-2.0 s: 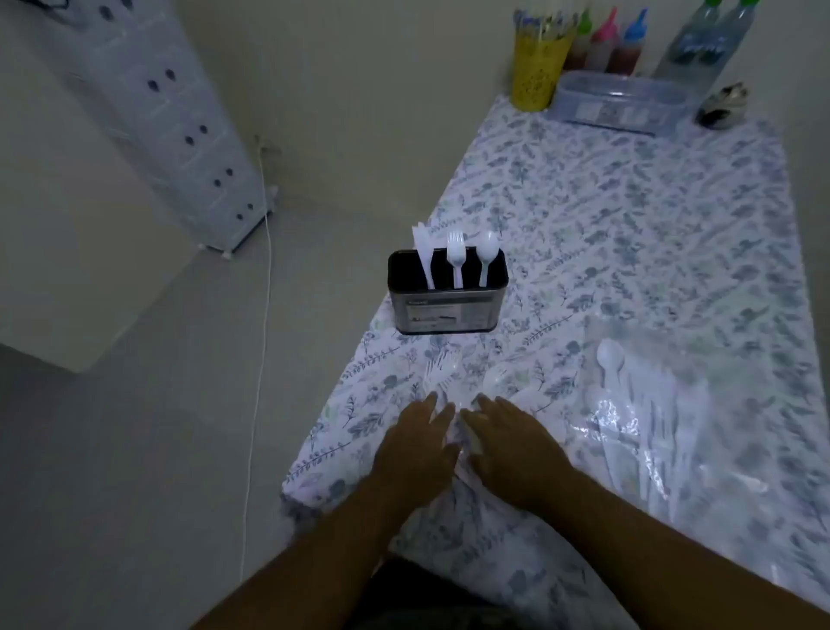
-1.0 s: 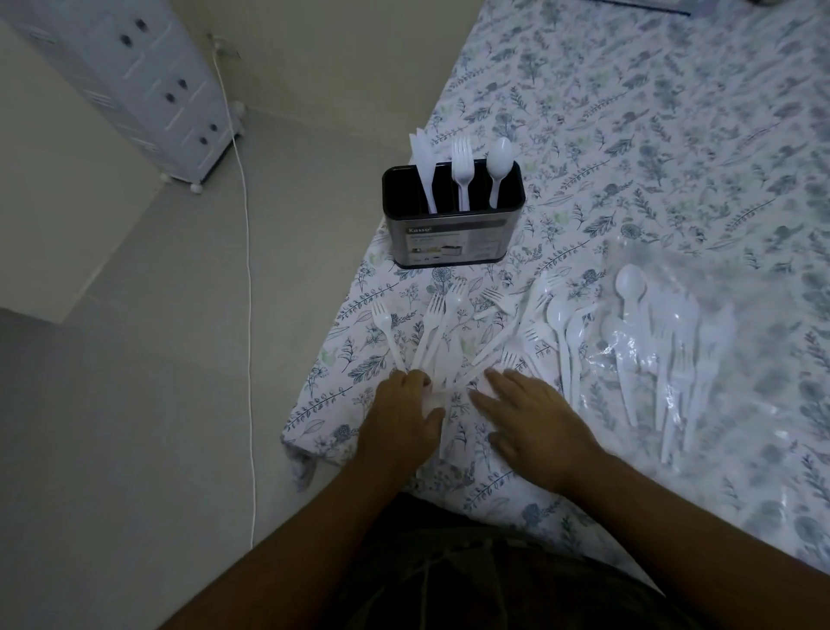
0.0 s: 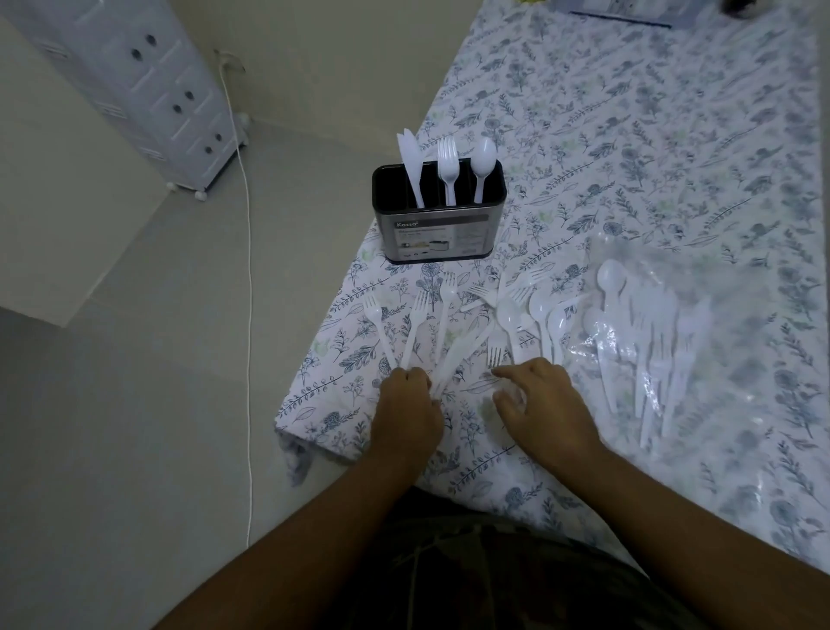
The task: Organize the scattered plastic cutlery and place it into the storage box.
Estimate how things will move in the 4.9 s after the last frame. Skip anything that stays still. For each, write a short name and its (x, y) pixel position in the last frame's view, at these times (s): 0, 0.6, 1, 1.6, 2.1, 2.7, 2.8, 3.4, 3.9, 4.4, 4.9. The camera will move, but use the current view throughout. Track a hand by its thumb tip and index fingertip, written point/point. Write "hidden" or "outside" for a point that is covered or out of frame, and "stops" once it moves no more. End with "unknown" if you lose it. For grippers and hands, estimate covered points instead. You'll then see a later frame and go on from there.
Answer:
bunch of white plastic knives: (454, 360) (486, 385) (519, 392) (585, 363) (576, 366) (582, 368) (570, 372) (542, 387) (538, 377) (603, 368) (562, 366)
left hand: (436, 395)/(428, 382) (486, 394)/(485, 401) (487, 378)/(489, 373) (517, 371)/(513, 334) (483, 363)/(474, 354) (502, 390)/(486, 391) (501, 394)/(484, 405) (529, 395)/(519, 395) (520, 396)/(516, 403) (484, 370)/(464, 324) (503, 354)/(496, 327)
right hand: (498, 395)/(494, 371) (483, 381)/(476, 403) (525, 369)/(508, 377) (576, 407)/(566, 395) (558, 387)/(545, 392) (563, 400)/(551, 392) (551, 403)/(540, 394) (535, 387)/(518, 390) (527, 385)/(513, 393) (587, 399)/(582, 387) (550, 397)/(542, 395)

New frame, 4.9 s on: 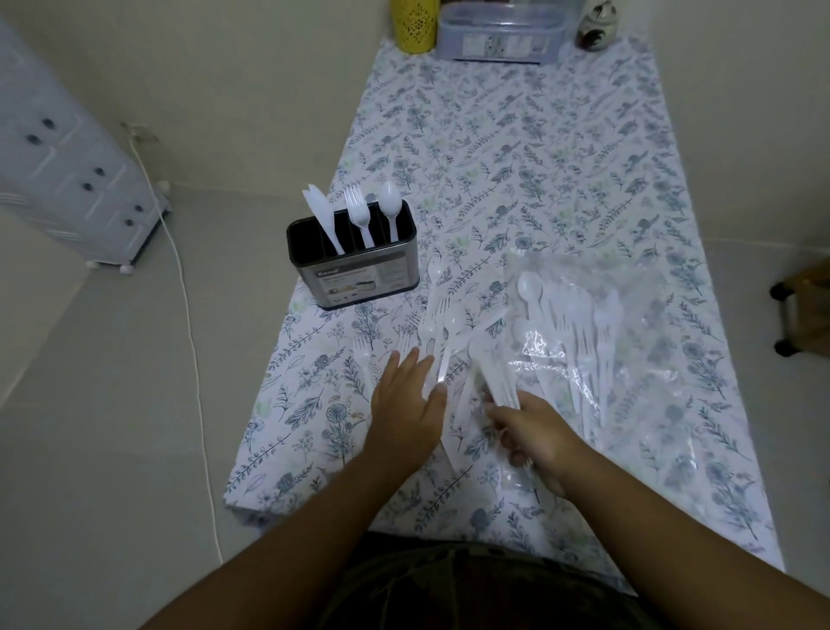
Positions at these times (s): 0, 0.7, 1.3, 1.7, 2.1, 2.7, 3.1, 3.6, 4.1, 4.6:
bunch of white plastic knives: (499, 379) (466, 336) (409, 324) (327, 177) (333, 208) (347, 218) stops
bunch of white plastic forks: (432, 325) (432, 325) (432, 325) (432, 325) (432, 325) (432, 325) (432, 325) (464, 410) (478, 403) (473, 356)
left hand: (440, 379)/(431, 354) (454, 347)/(452, 332) (400, 327)/(394, 310) (318, 183)/(310, 166) (316, 216)/(319, 207) (373, 364)/(359, 371) (378, 370)/(384, 377) (393, 388)/(389, 378) (438, 403)/(431, 403) (360, 374)/(368, 369)
right hand: (492, 412)/(485, 411) (480, 339)/(461, 363) (412, 330)/(410, 346) (324, 185)/(320, 184) (330, 217)/(337, 239) (413, 324)/(415, 349) (429, 374)/(427, 387) (459, 403)/(460, 409) (463, 382)/(455, 401) (480, 364)/(471, 391)

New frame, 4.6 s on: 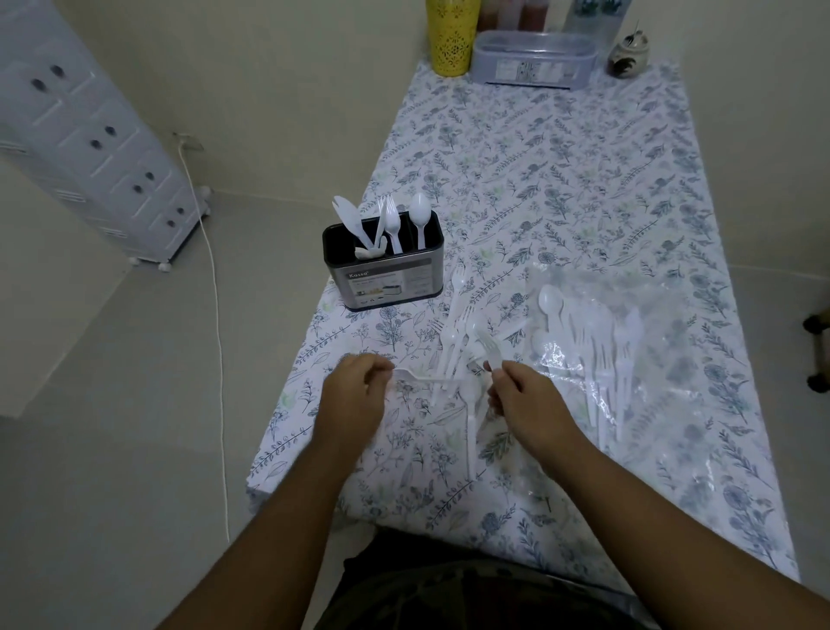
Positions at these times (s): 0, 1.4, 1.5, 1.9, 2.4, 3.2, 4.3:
bunch of white plastic forks: (493, 357) (503, 384) (510, 389) (523, 403) (488, 381) (525, 397) (520, 415)
left hand: (383, 371)/(391, 367) (479, 423)/(485, 422) (470, 401)/(473, 410) (450, 349)/(445, 360) (476, 390)/(480, 402) (439, 320)/(432, 329) (434, 334)/(439, 324)
right hand: (498, 369)/(489, 394) (494, 375)/(481, 379) (498, 377)/(492, 386) (518, 391)/(501, 400) (482, 376)/(465, 378) (513, 387)/(529, 405) (507, 405)/(500, 404)

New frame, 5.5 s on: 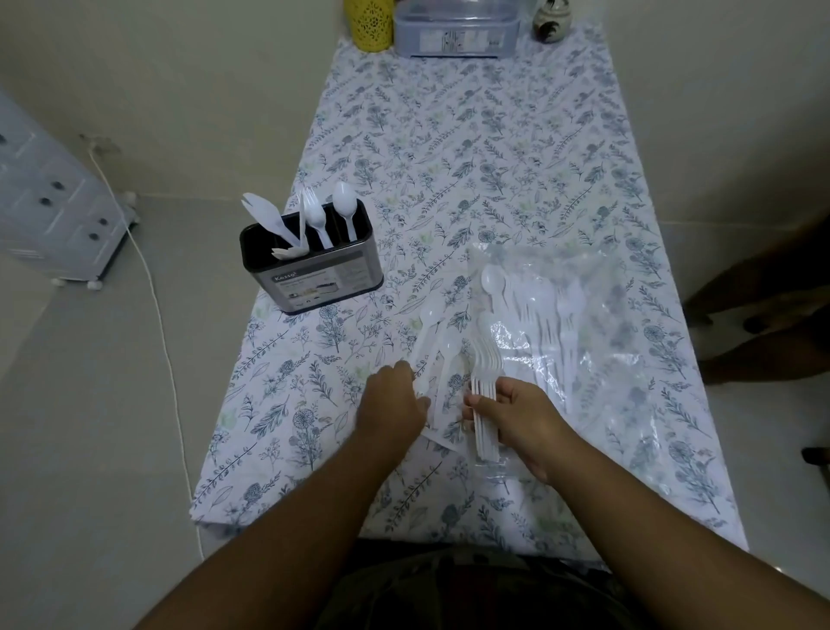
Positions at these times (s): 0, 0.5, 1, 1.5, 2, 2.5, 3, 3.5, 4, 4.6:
bunch of white plastic forks: (485, 390) (422, 347) (410, 374) (401, 371) (379, 333) (312, 176) (314, 209) stops
bunch of white plastic spoons: (437, 364) (437, 364) (437, 364) (437, 364) (437, 364) (437, 364) (437, 364) (437, 364) (393, 395) (409, 400)
left hand: (430, 396)/(413, 383) (400, 344)/(404, 331) (384, 354)/(369, 331) (414, 378)/(389, 350) (377, 343)/(369, 315) (303, 180)/(294, 152) (301, 221)/(286, 189) (368, 365)/(352, 361) (387, 403)/(388, 399) (406, 384)/(398, 378)
right hand: (471, 398)/(469, 397) (422, 367)/(429, 367) (405, 410)/(397, 401) (406, 403)/(392, 410) (377, 347)/(363, 341) (314, 184)/(299, 172) (323, 208)/(338, 211) (387, 322)/(382, 316) (412, 418)/(410, 402) (432, 400)/(436, 383)

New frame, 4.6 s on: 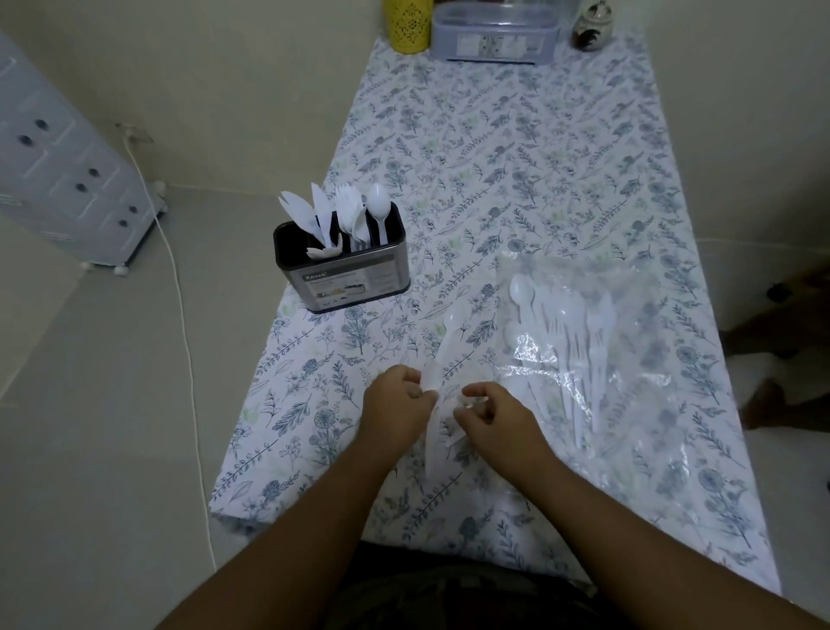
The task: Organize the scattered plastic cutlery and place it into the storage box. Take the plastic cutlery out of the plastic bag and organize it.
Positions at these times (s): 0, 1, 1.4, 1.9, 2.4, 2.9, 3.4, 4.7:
bunch of white plastic spoons: (437, 409) (543, 406) (544, 425) (492, 385) (415, 267) (380, 187) (391, 218) (391, 218)
clear plastic bag of cutlery: (584, 368) (584, 368) (584, 368) (584, 368) (584, 368) (584, 368) (584, 368) (605, 406)
left hand: (430, 390)/(422, 384) (514, 424)/(509, 420) (485, 420)/(487, 408) (481, 390)/(485, 379) (412, 253)/(417, 241) (353, 165)/(363, 161) (517, 424)/(524, 403) (465, 501)/(490, 462)
right hand: (457, 409)/(461, 392) (530, 395)/(524, 402) (539, 413)/(531, 413) (491, 394)/(495, 370) (422, 256)/(419, 236) (382, 176)/(385, 158) (552, 366)/(541, 362) (517, 465)/(520, 481)

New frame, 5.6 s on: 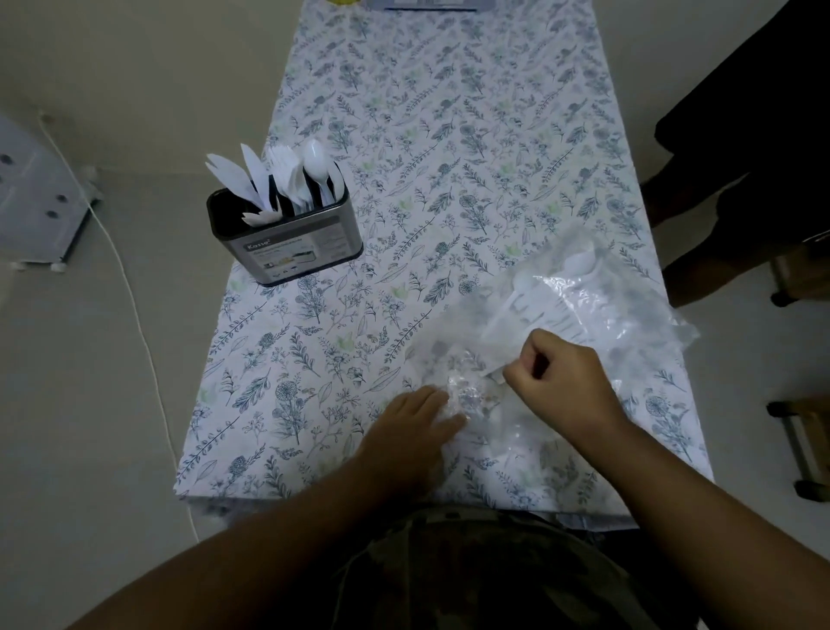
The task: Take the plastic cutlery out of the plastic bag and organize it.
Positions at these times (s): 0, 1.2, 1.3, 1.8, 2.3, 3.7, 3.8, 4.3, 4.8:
clear plastic bag of cutlery: (551, 340) (486, 370) (488, 370) (492, 358) (485, 369) (501, 348) (504, 346) (510, 339) (506, 328)
left hand: (435, 468)/(456, 418) (391, 353)/(397, 366) (388, 350)/(395, 358) (381, 354)/(379, 350) (385, 366)/(377, 343) (392, 366)/(380, 353) (395, 365)/(388, 354) (402, 396)/(407, 344) (460, 414)/(433, 359)
right hand: (514, 369)/(531, 379) (551, 361)/(548, 343) (552, 353)/(549, 341) (561, 307)/(542, 301) (560, 334)/(557, 306) (549, 302)/(538, 279) (498, 325)/(501, 309) (449, 360)/(450, 368) (461, 349)/(460, 362)

